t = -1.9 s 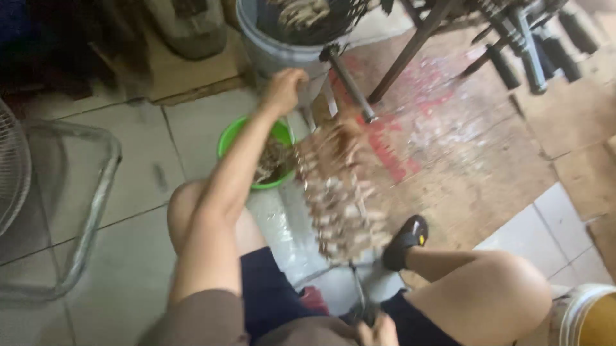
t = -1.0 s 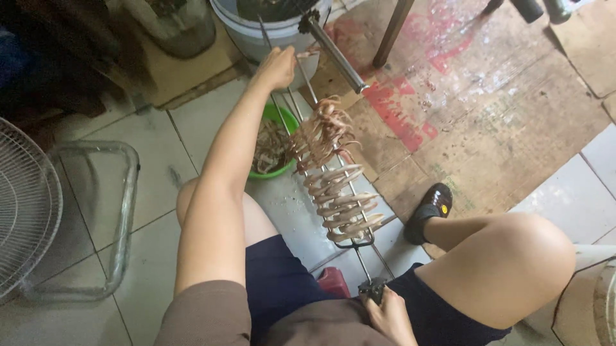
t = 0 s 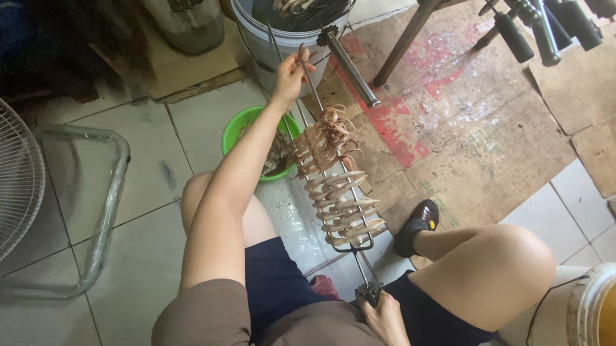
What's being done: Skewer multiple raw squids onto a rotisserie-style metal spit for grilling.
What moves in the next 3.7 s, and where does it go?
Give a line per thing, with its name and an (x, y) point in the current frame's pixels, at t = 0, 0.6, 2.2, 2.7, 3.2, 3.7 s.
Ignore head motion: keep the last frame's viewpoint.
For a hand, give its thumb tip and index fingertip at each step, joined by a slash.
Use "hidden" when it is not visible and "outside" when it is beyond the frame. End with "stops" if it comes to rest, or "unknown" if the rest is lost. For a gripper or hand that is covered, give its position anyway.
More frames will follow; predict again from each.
three-pronged metal spit loaded with squid: (331, 176) (330, 175) (333, 165) (334, 170) (316, 184) (318, 166)
left hand: (307, 56)/(312, 57) (303, 56)/(308, 55) (253, 88)/(251, 90) (265, 132)/(264, 134) (273, 142)/(266, 144) (237, 92)/(240, 96)
right hand: (361, 297)/(366, 298) (359, 297)/(363, 296) (351, 292)/(353, 295) (357, 296)/(362, 301) (353, 311)/(355, 307) (347, 296)/(353, 299)

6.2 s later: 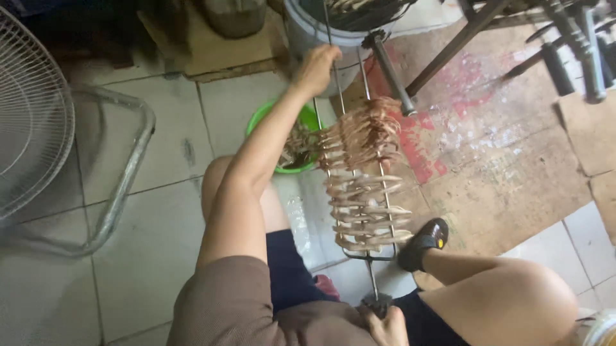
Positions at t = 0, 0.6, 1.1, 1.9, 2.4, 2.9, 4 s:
three-pronged metal spit loaded with squid: (360, 171) (351, 183) (352, 185) (359, 181) (359, 176) (361, 178) (329, 188)
raw squid piece: hidden (319, 86) (320, 88) (336, 110) (343, 125) hidden hidden
left hand: (326, 64)/(340, 59) (304, 86)/(309, 88) (300, 87)/(306, 85) (312, 100)/(326, 93) (334, 124)/(359, 117) unknown
right hand: (367, 335)/(366, 326) (361, 323)/(364, 328) (365, 321)/(367, 328) (364, 315)/(367, 323) (367, 313)/(369, 319) (367, 314)/(370, 324) (343, 318)/(347, 321)

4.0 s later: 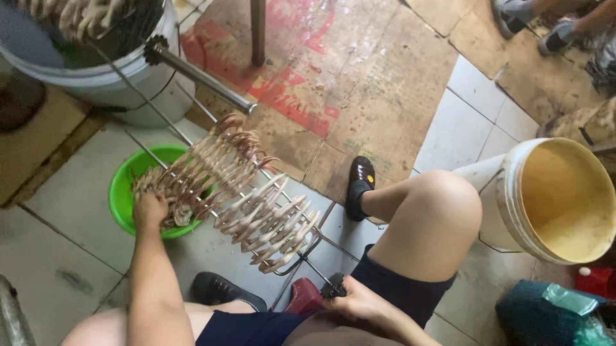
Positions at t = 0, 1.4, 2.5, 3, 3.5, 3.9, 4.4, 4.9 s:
three-pronged metal spit loaded with squid: (241, 192) (268, 179) hidden hidden (262, 184) (257, 189) (242, 171) (244, 174)
raw squid piece: hidden hidden (70, 91) (32, 52) (38, 56) hidden hidden hidden
left hand: (163, 195)/(160, 197) (190, 194)/(183, 199) (36, 64)/(38, 57) (13, 45)/(22, 33) (24, 50)/(25, 41) (135, 113)/(148, 104) (177, 103)/(152, 77) (176, 96)/(168, 93)
right hand: (324, 303)/(329, 301) (340, 295)/(346, 298) unknown

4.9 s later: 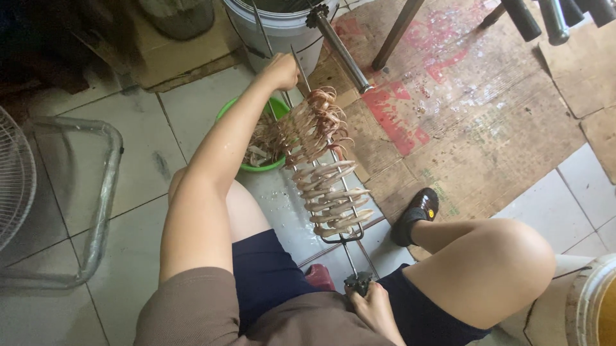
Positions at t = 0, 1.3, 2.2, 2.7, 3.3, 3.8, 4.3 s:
raw squid piece: hidden (282, 45) (288, 76) (293, 80) (279, 38) (288, 27) (289, 40)
left hand: (295, 80)/(289, 76) (287, 30)/(289, 30) (262, 5)/(264, 6) (274, 73)/(279, 55) (280, 42)/(284, 44) (285, 32)/(298, 36) (288, 33)/(301, 38)

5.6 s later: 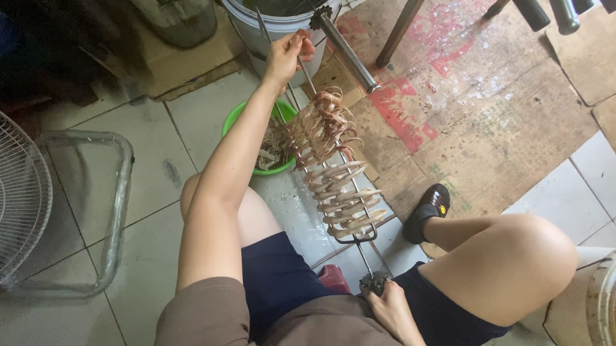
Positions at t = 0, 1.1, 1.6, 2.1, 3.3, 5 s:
three-pronged metal spit loaded with squid: (327, 161) (342, 158) (352, 163) (351, 169) (348, 170) hidden
right hand: (364, 288)/(370, 290) (369, 288)/(376, 303) (375, 292)/(380, 292) (375, 296)/(380, 296) (372, 296)/(375, 293) unknown

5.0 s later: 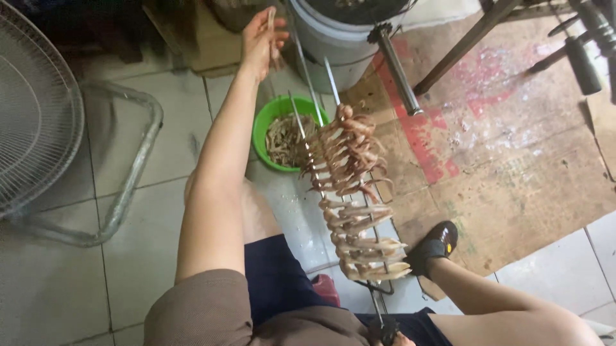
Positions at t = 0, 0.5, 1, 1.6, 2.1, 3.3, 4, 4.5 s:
raw squid piece: (273, 40) (275, 12) (296, 44) (317, 76) (324, 77) (329, 99) (331, 119) hidden
left hand: (271, 20)/(273, 9) (271, 1)/outside (311, 48)/(329, 41) (305, 70)/(311, 74) (304, 77)/(311, 73) (299, 109)/(310, 93) (327, 112)/(338, 106) (261, 149)/(261, 150)

